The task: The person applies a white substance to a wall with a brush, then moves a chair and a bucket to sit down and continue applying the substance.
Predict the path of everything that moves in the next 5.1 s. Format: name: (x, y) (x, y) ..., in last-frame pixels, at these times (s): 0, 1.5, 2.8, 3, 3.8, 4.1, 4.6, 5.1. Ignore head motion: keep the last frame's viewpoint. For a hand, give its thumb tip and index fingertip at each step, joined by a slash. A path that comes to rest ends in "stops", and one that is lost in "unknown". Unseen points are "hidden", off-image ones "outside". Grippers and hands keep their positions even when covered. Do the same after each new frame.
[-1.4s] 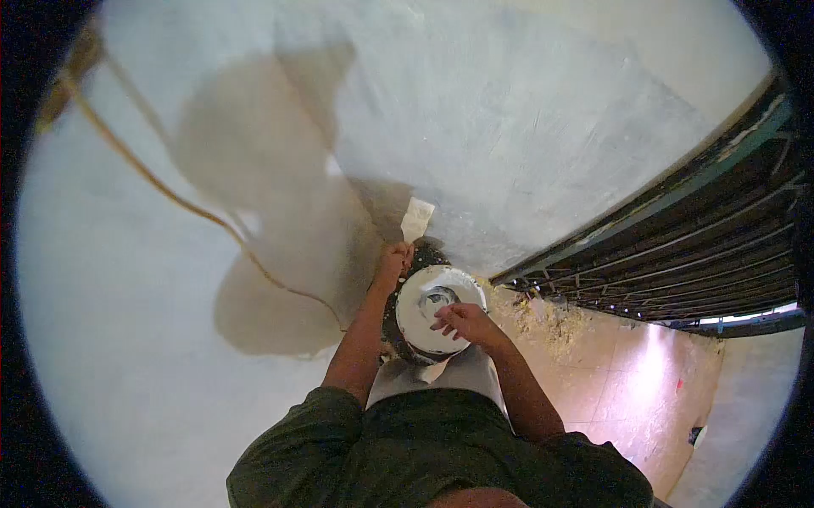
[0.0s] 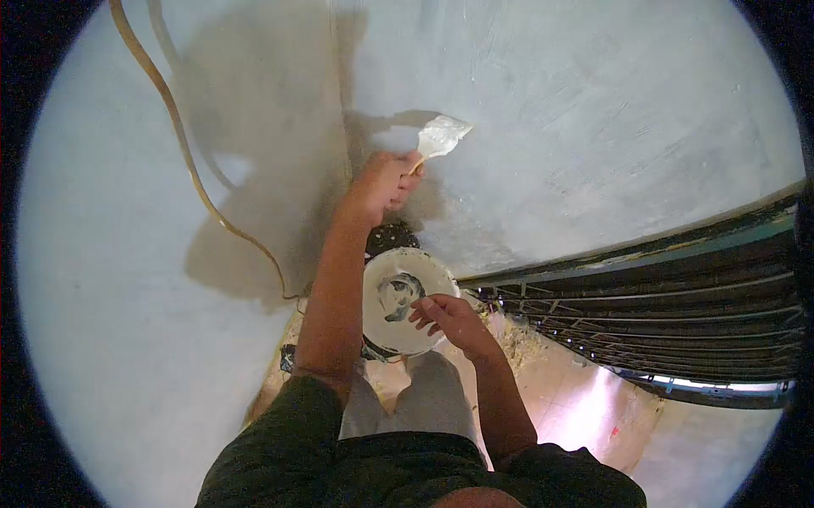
paintbrush with red-tipped handle: (432, 145) (397, 174) (353, 151) (347, 131) (375, 287) (381, 312) (405, 290) (402, 298)
left hand: (418, 159)/(418, 180) (388, 184)/(388, 195) (344, 161)/(345, 170) (337, 147)/(342, 163) (369, 307)/(371, 308) (372, 339)/(375, 356) (348, 314)/(355, 321) (336, 304)/(346, 314)
right hand: (426, 301)/(415, 310) (368, 282)/(360, 292) (351, 278)/(345, 286) (357, 281)/(351, 289) (378, 305)/(369, 306) (385, 321)/(383, 323) (398, 307)/(402, 306) (406, 304)/(408, 303)

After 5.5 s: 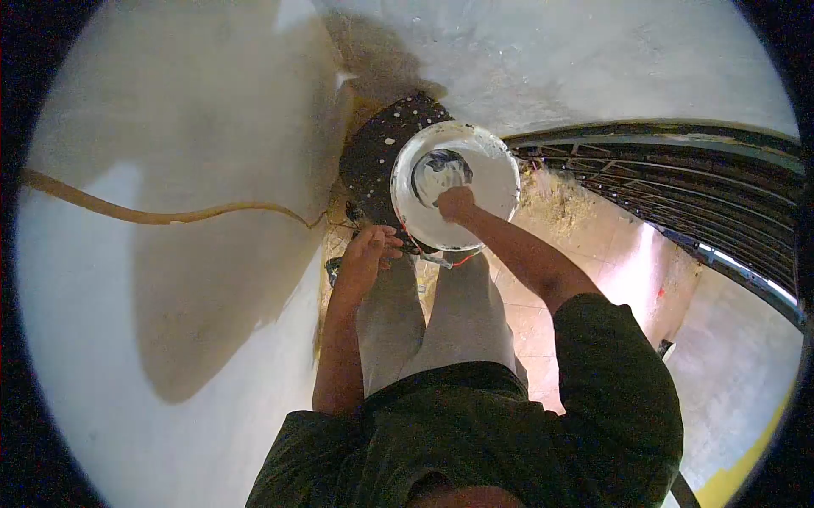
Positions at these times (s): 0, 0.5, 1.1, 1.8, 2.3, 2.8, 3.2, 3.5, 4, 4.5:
paintbrush with red-tipped handle: (439, 199) (431, 167) (439, 189) (555, 153) (580, 131) (583, 133) (612, 128) (539, 141) (703, 143) (638, 127)
left hand: (379, 230)/(391, 233) (390, 230)/(401, 235) (388, 217)/(395, 213) (454, 195)/(458, 187) (538, 200)/(541, 196) (555, 203)/(554, 201) (565, 193)/(565, 193) (571, 193)/(571, 194) (596, 194)/(589, 195) (572, 196)/(571, 196)
right hand: (447, 203)/(448, 203) (437, 175)/(439, 182) (453, 194)/(453, 203) (546, 177)/(552, 172) (576, 145)/(569, 143) (578, 141)/(568, 149) (610, 140)/(589, 144) (535, 143)/(526, 152) (712, 149)/(694, 159) (632, 135)/(611, 141)

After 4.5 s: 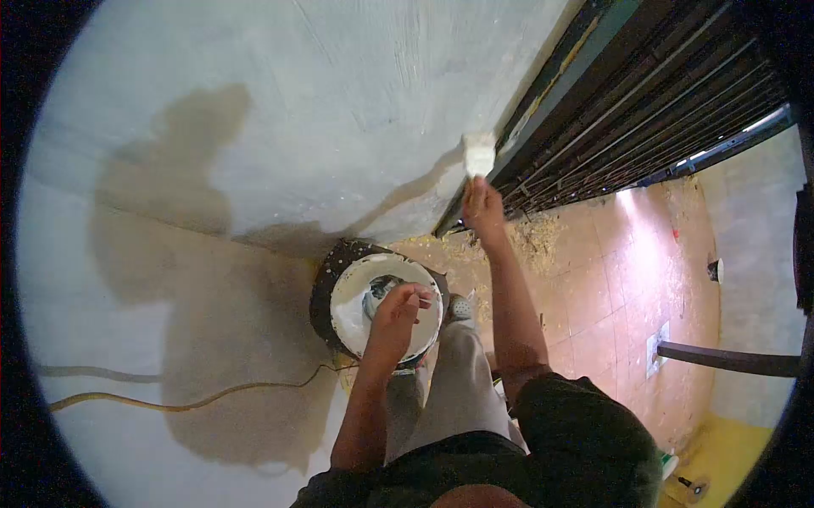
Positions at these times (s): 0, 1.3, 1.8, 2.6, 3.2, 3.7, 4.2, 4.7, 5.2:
paintbrush with red-tipped handle: (480, 164) (470, 168) (664, 27) (616, 45) (471, 164) (628, 7) (450, 168) outside (471, 72)
left hand: (416, 297)/(425, 292) (481, 314)/(485, 309) (544, 310)/(543, 298) (596, 264)/(593, 251) (585, 268)/(582, 251) (578, 261)/(576, 243) (564, 311)/(565, 288) (548, 342)/(546, 320) (473, 360)/(482, 349)
right hand: (475, 178)/(467, 197) (463, 183)/(457, 206) (668, 16)/(658, 55) (604, 40)/(618, 72) (469, 188)/(470, 199) (636, 4)/(618, 52) (449, 188)/(450, 209) outside (473, 97)/(456, 134)

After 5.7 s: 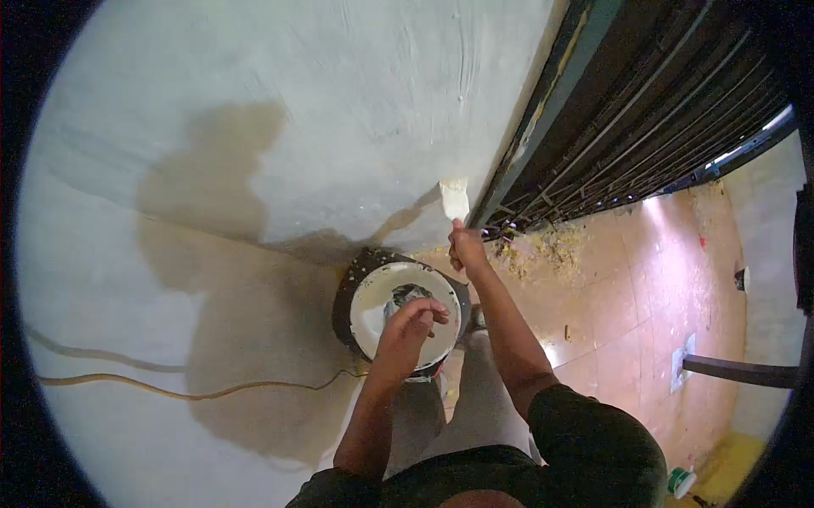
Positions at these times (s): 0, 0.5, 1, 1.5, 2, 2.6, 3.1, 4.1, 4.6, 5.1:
paintbrush with red-tipped handle: (455, 208) (403, 159) (476, 176) (472, 219) (474, 205) (471, 225) (475, 217) (479, 210) (462, 238) (457, 213)
left hand: (430, 313)/(441, 313) (389, 317)/(403, 314) (396, 315)/(410, 314) (432, 313)/(443, 314) (453, 310)/(462, 310) (450, 295)/(459, 296) (452, 302)/(462, 303) (462, 274)/(471, 274) (463, 287)/(471, 283) (474, 302)/(483, 296)
right hand: (454, 221)/(453, 242) (418, 146)/(410, 182) (473, 188)/(467, 209) (472, 217)/(474, 237) (475, 212)/(474, 233) (469, 245)/(475, 242) (479, 224)/(475, 241) (477, 221)/(472, 241) (461, 245)/(457, 259) (460, 230)/(463, 247)

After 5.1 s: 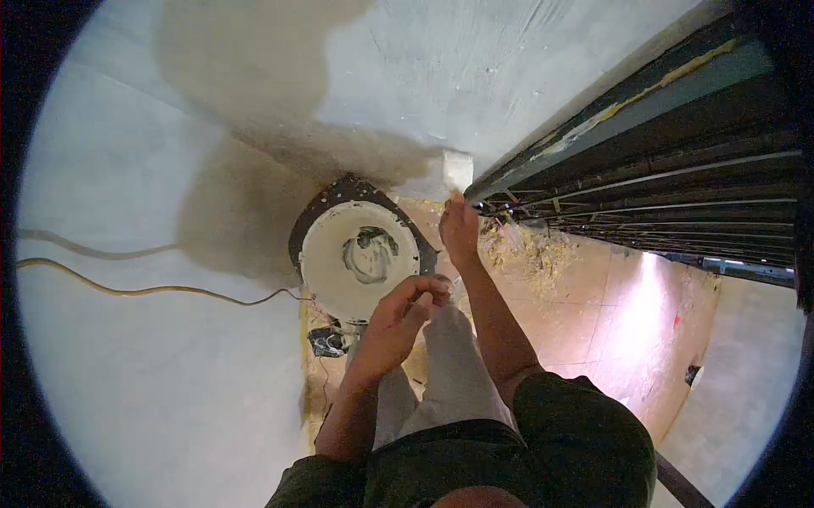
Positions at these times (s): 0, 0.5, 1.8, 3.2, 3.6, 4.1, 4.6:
paintbrush with red-tipped handle: (458, 179) (403, 237) (352, 289) (498, 361) (599, 358) (594, 359) (570, 376)
white paint bucket: (360, 260) (360, 260) (353, 270) (475, 348) (580, 324) (572, 338) (556, 339)
left hand: (430, 295)/(444, 291) (390, 340)/(400, 341) (348, 343)/(342, 325) (408, 452)/(407, 429) (555, 446)/(549, 423) (567, 455)/(563, 439) (569, 434)/(565, 415)
right hand: (454, 198)/(449, 217) (410, 247)/(421, 255) (363, 286)/(361, 281) (519, 374)/(532, 368) (616, 364)/(616, 348) (610, 362)/(609, 343) (584, 382)/(581, 368)

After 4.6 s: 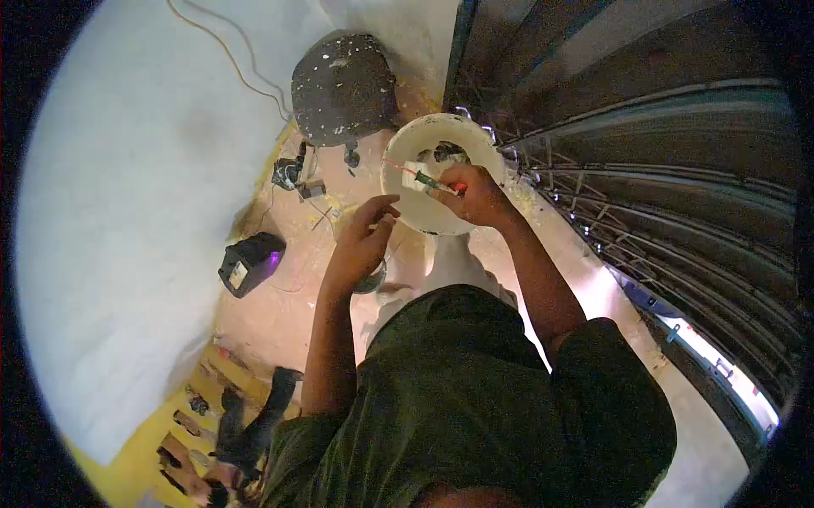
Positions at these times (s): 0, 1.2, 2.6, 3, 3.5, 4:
paintbrush with red-tipped handle: (426, 180) (264, 258) (352, 267) (373, 252) (372, 259) (359, 258)
white paint bucket: (443, 174) (287, 245) (298, 263) stops
left hand: (390, 219)/(397, 199) (280, 303)/(285, 297) (308, 294)/(310, 289) (331, 286)/(334, 282) (325, 280)/(327, 276) (319, 274)/(322, 271)
right hand: (437, 194)/(443, 186) (266, 262)/(274, 263) (353, 274)/(353, 278) (371, 259)/(375, 258) (372, 265)/(375, 265) (363, 261)/(365, 259)

